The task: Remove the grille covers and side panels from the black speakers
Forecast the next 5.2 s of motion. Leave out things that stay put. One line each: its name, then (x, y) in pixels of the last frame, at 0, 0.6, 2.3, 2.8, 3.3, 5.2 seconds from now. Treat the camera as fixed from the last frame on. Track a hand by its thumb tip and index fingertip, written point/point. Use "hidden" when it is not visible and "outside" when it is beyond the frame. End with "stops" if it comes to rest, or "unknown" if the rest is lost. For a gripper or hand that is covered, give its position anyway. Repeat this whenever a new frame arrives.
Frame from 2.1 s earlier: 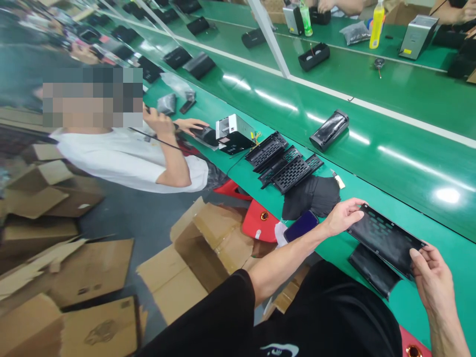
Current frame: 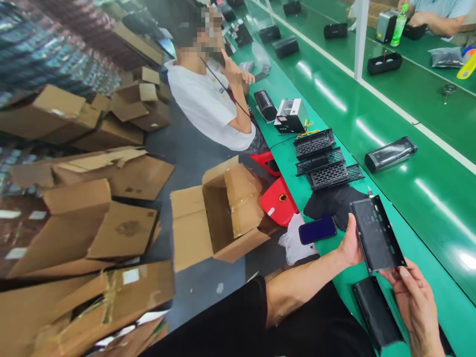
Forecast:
black cylindrical speaker: (391, 155) (393, 157) (446, 282) (452, 284) outside outside
curved black grille cover: (377, 234) (317, 237) hidden (427, 272) hidden hidden
left hand: (348, 212)/(386, 225) (294, 217)/(324, 222) unknown
right hand: (406, 265)/(403, 260) (387, 157)/(389, 160) (436, 289)/outside (439, 308)/outside (469, 350)/outside outside

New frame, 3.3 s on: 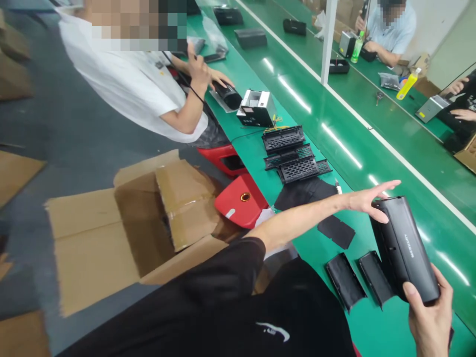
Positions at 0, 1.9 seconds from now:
black cylindrical speaker: (408, 250) (407, 273)
left hand: (387, 227)/(402, 189) (375, 254)/(382, 225)
right hand: (405, 282)/(433, 270) (403, 303)/(421, 286)

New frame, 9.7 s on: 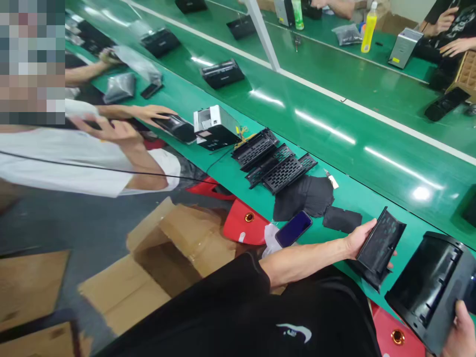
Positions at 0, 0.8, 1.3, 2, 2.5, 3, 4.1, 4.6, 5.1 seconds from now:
black cylindrical speaker: (433, 291) (413, 252) (411, 252) (411, 242) (396, 251) (410, 247) (394, 262) (389, 258) (385, 257)
curved black grille cover: (380, 244) hidden hidden hidden hidden (409, 247) hidden hidden hidden
right hand: (451, 298)/(438, 285) (415, 242)/(444, 236) (410, 239)/(443, 231) (410, 263)/(446, 253) (418, 270)/(427, 256) (425, 269)/(424, 251) (411, 292)/(428, 266) unknown

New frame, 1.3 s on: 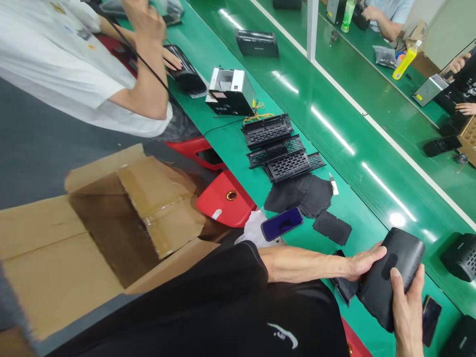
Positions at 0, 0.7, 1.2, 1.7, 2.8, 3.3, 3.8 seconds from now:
black cylindrical speaker: (392, 278) (394, 269) (377, 274) (390, 273) (373, 283) (369, 279) (366, 277)
left hand: (388, 250)/(395, 249) (388, 234)/(380, 212) (376, 249)/(375, 230) (367, 244)/(365, 255) (357, 268)/(365, 241) (358, 257)/(362, 237) (351, 261)/(355, 237)
right hand: (395, 266)/(422, 266) (390, 288)/(420, 287) (394, 297)/(400, 285) (401, 297)/(400, 279) (383, 316)/(399, 294) unknown

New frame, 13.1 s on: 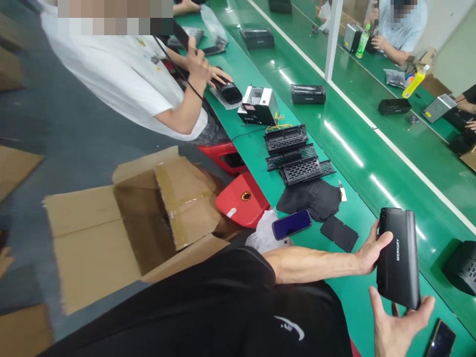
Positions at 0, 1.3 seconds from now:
black cylindrical speaker: (398, 258) (380, 275)
left hand: (393, 239)/(388, 224) (365, 245)/(359, 251)
right hand: (375, 279)/(429, 287) (400, 300)/(389, 287)

